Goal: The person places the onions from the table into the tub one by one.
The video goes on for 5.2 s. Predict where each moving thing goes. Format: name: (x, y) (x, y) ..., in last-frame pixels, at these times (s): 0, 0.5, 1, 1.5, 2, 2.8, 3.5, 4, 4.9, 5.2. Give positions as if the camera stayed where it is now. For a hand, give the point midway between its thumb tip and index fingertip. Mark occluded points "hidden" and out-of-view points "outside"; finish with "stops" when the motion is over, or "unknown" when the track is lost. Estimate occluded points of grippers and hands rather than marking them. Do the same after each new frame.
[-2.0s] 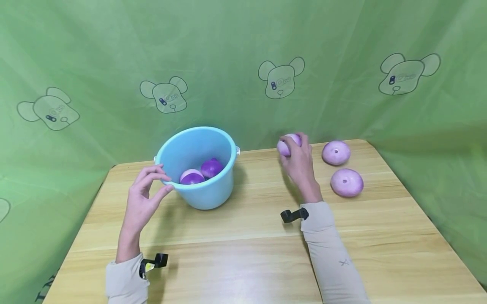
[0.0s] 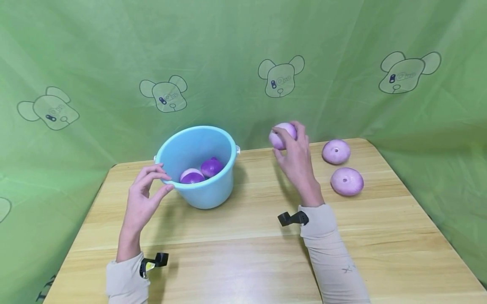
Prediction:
purple onion: (283, 136) (280, 135) (276, 136) (271, 135) (267, 136) (260, 138) (255, 138) (250, 139) (240, 143) (235, 145)
right hand: (286, 141) (282, 141) (278, 141) (274, 142) (270, 143) (263, 145) (257, 146) (253, 147) (244, 152) (239, 154)

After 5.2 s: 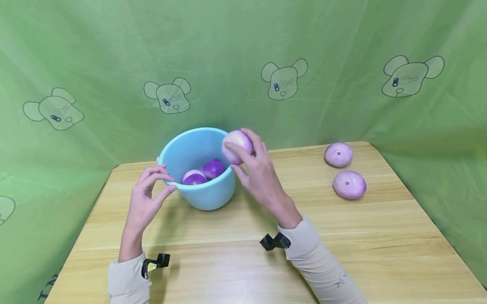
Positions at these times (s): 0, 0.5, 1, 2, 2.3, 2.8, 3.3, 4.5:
purple onion: (237, 147) (232, 149) (228, 150) (218, 156) (217, 156) (216, 158) (219, 167) (219, 167)
right hand: (242, 156) (238, 158) (234, 159) (224, 162) (224, 162) (223, 162) (225, 165) (251, 151)

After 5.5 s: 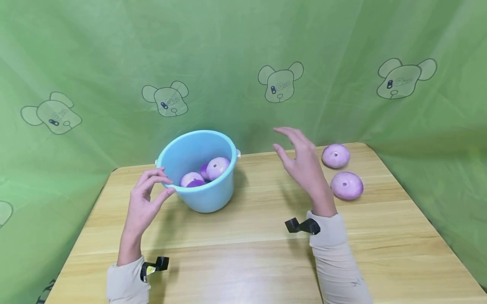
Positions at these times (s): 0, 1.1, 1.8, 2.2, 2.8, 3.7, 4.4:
right hand: (285, 137) (324, 136) (334, 142) (341, 148) (347, 157) (343, 177) (344, 182)

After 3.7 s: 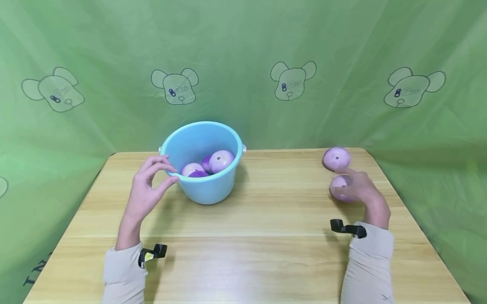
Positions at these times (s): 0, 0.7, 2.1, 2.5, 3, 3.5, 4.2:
purple onion: (345, 188) (343, 188) (342, 183) (339, 180) (335, 177) (328, 175) (321, 172)
right hand: (345, 180) (345, 184) (346, 181) (344, 176) (340, 175) (333, 173) (327, 170)

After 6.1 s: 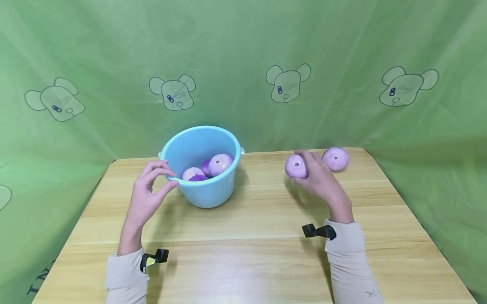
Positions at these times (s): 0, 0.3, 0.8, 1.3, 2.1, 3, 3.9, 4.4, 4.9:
purple onion: (298, 167) (297, 165) (295, 161) (294, 157) (288, 154) (280, 150) (267, 149) (254, 146) (244, 144)
right hand: (306, 166) (305, 164) (303, 161) (301, 157) (295, 154) (289, 152) (276, 151) (263, 148) (254, 146)

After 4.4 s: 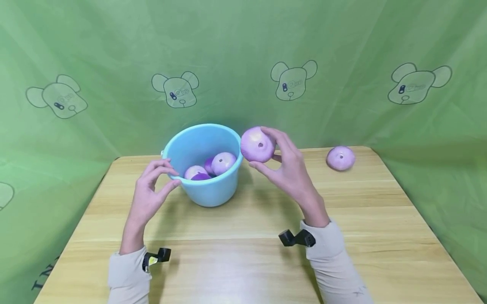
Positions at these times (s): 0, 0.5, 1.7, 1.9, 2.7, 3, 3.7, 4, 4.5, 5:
purple onion: (258, 145) (248, 143) (231, 149) (229, 150) (223, 153) (223, 153) (223, 153) (223, 153) (218, 162) (211, 173)
right hand: (268, 147) (258, 145) (243, 151) (241, 152) (235, 155) unknown

